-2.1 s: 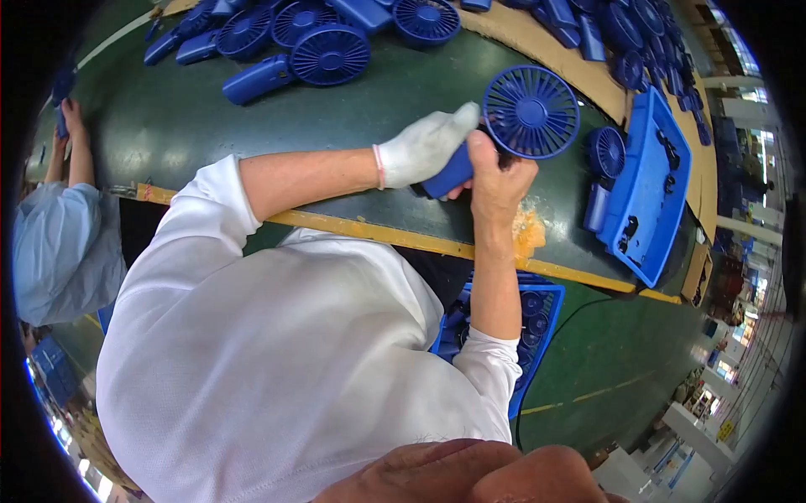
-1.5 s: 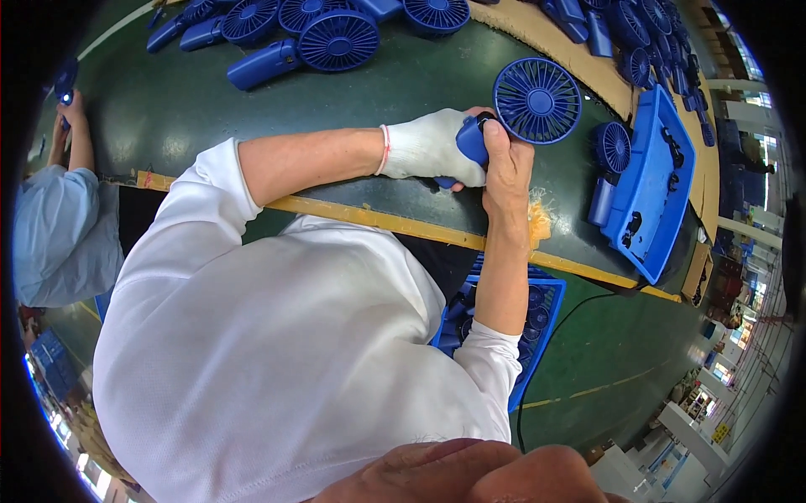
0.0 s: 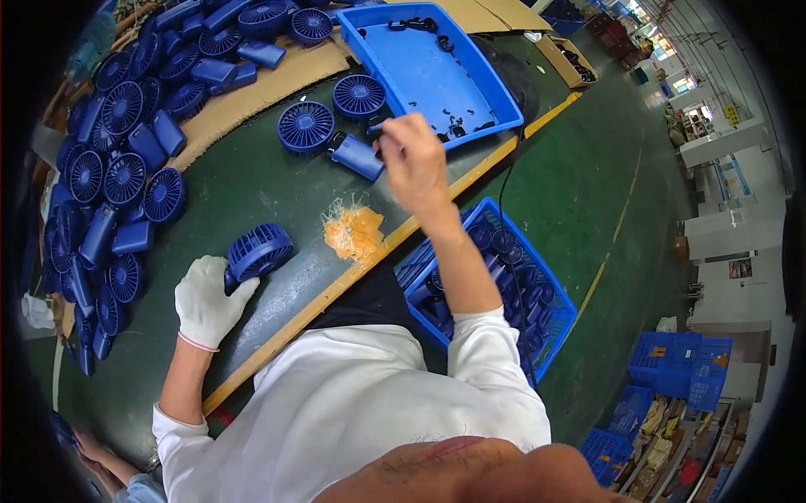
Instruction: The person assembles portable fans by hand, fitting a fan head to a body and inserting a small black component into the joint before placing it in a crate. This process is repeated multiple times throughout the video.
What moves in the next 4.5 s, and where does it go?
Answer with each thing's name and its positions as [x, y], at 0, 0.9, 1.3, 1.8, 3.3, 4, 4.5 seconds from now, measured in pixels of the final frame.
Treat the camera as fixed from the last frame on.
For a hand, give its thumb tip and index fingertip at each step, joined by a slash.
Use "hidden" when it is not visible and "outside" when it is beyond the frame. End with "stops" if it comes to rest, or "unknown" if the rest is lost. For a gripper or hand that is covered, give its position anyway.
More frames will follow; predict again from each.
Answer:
blue portable fan: [249, 258] [216, 222] [211, 216] [229, 217] [346, 107] stops
blue portable fan: hidden hidden hidden hidden [247, 263] [183, 218] [232, 206]
small black clip: hidden hidden [217, 235] [243, 226] [359, 126] hidden hidden
small black clip: hidden hidden hidden hidden hidden [295, 198] [239, 240]
left hand: [249, 281]/[223, 267] [216, 225]/[255, 251] [236, 225]/[245, 248] [216, 219]/[268, 247] [247, 287]/[221, 269] [185, 233]/[201, 247] [257, 245]/[260, 248]
right hand: [386, 141]/[381, 129] [229, 231]/[229, 219] [246, 230]/[245, 221] [250, 196]/[251, 226] [445, 51]/[445, 49] [299, 219]/[294, 196] [258, 248]/[257, 242]

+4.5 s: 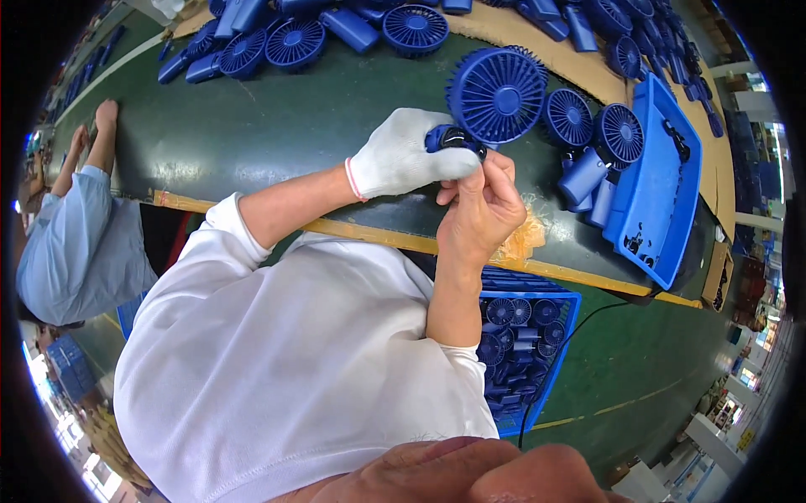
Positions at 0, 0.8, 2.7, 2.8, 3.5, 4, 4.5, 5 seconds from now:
blue portable fan: [485, 111] [476, 132] [553, 144] stops
blue portable fan: hidden hidden [414, 110] [420, 129] [420, 130] [443, 87] [442, 99] [433, 99]
small black clip: [458, 140] [462, 148] [558, 166] stops
small black clip: hidden hidden [672, 141] [674, 139] [585, 205] [455, 159] [418, 126] [431, 110]
left hand: [460, 157]/[451, 159] [456, 114]/[459, 172] [395, 138]/[379, 93] [405, 160]/[393, 119] [391, 150]/[376, 122] [434, 114]/[446, 131] [443, 139]/[422, 140] [410, 77]/[441, 129]
right hand: [462, 162]/[464, 157] [489, 139]/[457, 142] [662, 137]/[664, 141] [667, 141]/[667, 146] [580, 206]/[594, 195] [448, 170]/[454, 152] [465, 153]/[449, 155] [478, 140]/[503, 131]

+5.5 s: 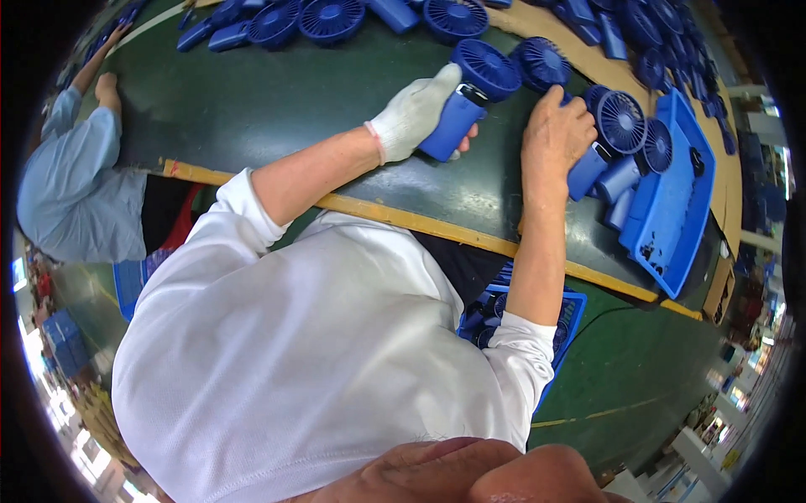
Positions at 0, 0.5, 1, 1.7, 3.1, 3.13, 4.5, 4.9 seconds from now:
blue portable fan: [608, 138] [608, 138] [608, 138] [608, 138] [608, 138] [608, 138] [607, 137] [613, 160]
blue portable fan: [474, 88] [550, 129] [550, 129] [550, 129] [550, 129] [550, 129] [546, 132] [549, 146]
blue portable fan: [548, 75] [593, 112] [474, 30] [467, 83] [515, 85] [515, 86] [524, 92] [558, 105]
small black clip: [471, 94] [503, 137] [503, 137] [503, 137] hidden hidden hidden hidden
small black clip: hidden hidden hidden [677, 178] [472, 100] [472, 103] hidden hidden
left hand: [454, 65]/[475, 114] [507, 107]/[484, 105] [466, 59]/[463, 56] [436, 98]/[419, 73] [500, 117]/[475, 130] [502, 112]/[478, 136] [531, 100]/[515, 108] [552, 89]/[555, 92]
right hand: [553, 105]/[557, 105] [578, 148]/[575, 134] [678, 165]/[679, 169] [680, 174]/[687, 159] [525, 125]/[496, 127] [527, 123]/[493, 131] [563, 149]/[596, 155] [601, 142]/[607, 156]

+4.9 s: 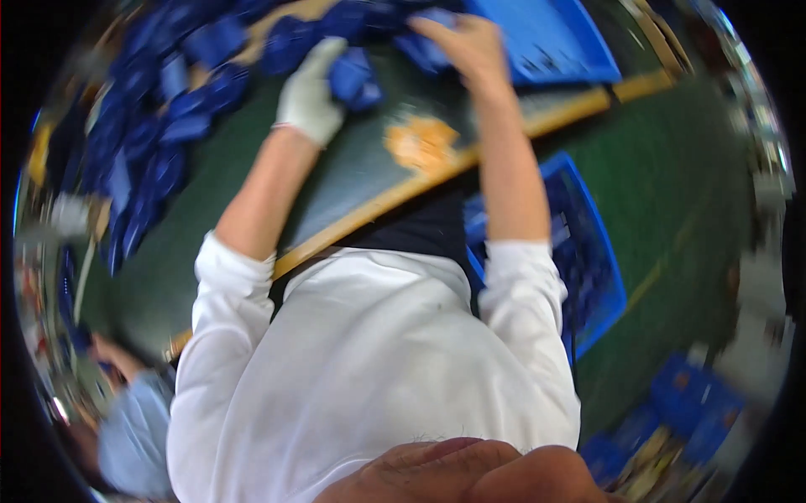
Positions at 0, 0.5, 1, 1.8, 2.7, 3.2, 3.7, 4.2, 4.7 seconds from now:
blue portable fan: [428, 35] [401, 23] [428, 68] [507, 318] hidden hidden hidden hidden hidden
blue portable fan: [363, 86] hidden hidden [337, 91] [452, 127] [484, 227] hidden hidden hidden
blue portable fan: [345, 50] outside [362, 65] [328, 66] [417, 202] [476, 255] hidden hidden hidden
blue portable fan: hidden hidden hidden hidden [266, 94] [266, 94] [266, 94] [266, 94] [286, 111]
blue portable fan: hidden hidden hidden hidden [297, 191] [297, 191] [250, 179] stops
left hand: [330, 46]/[338, 44] [338, 11]/[361, 10] [366, 64]/[356, 49] [306, 106]/[304, 77] [395, 260]/[382, 180] [428, 299]/[444, 274] [264, 176]/[247, 147] [262, 215]/[226, 184] [246, 220]/[223, 195]
right hand: [412, 33]/[440, 37] [379, 46]/[425, 21] [395, 82]/[400, 64] [482, 349]/[495, 341] [466, 285]/[476, 266] [472, 257]/[467, 241] [561, 326]/[551, 333] [456, 261]/[455, 245] [242, 111]/[256, 92]

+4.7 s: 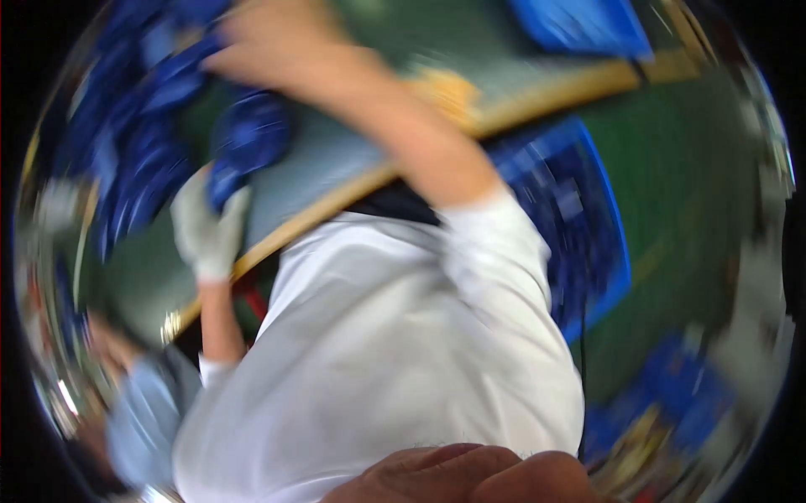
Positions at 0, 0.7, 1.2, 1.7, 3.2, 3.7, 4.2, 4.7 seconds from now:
blue portable fan: [277, 69] [311, 94] [447, 198] [533, 307] hidden hidden hidden hidden
blue portable fan: [246, 145] [248, 150] [315, 87] [312, 91] [342, 115] [345, 120] [342, 132] [332, 121]
shallow blue plastic tray: [582, 23] [582, 23] [582, 23] [582, 23] outside outside stops
left hand: [239, 191]/[212, 168] [243, 162]/[216, 144] [301, 99]/[281, 76] [303, 104]/[278, 86] [337, 150]/[314, 128] [339, 155]/[317, 127] [326, 163]/[300, 139] [315, 151]/[297, 128]
right hand: [227, 74]/[242, 53] [301, 89]/[312, 57] [436, 201]/[449, 188] [544, 307]/[535, 316] outside outside outside outside

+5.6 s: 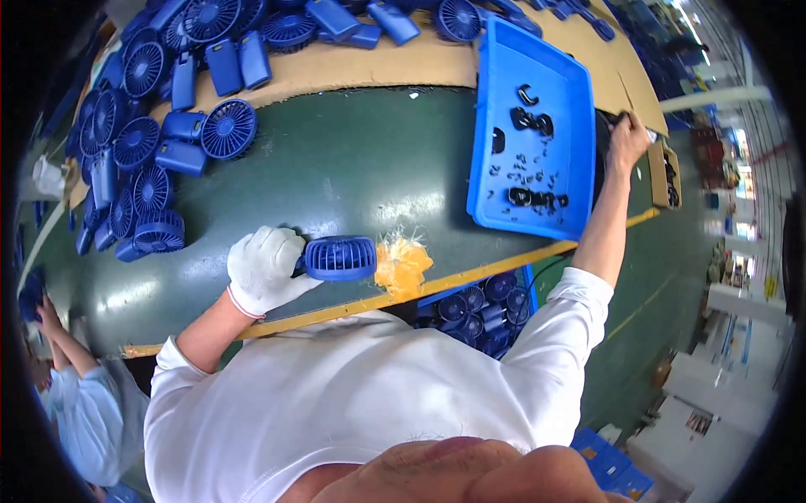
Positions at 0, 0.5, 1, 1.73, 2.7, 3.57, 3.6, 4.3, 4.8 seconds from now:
blue portable fan: [327, 259] [334, 265] [308, 211] [300, 190] [374, 208] [452, 205] stops
blue portable fan: hidden hidden [203, 192] [203, 192] [203, 192] [333, 296] [340, 298] [336, 287] [336, 292]
small black clip: hidden [573, 163] [381, 262] [282, 215] [382, 247] [452, 227] stops
left hand: [319, 269]/[301, 248] [315, 274]/[299, 258] [305, 239]/[289, 246] [311, 205]/[318, 229] [316, 255]/[317, 238] [306, 303]/[296, 284] [313, 307]/[304, 290] [320, 295]/[309, 280] [324, 298]/[308, 281]
right hand: [623, 116]/[617, 112] [571, 161]/[565, 148] [387, 253]/[389, 248] [307, 235]/[305, 231] [355, 236]/[372, 221] [605, 146]/[620, 155] [609, 151]/[625, 161] [607, 153]/[619, 158] [608, 154]/[625, 170]

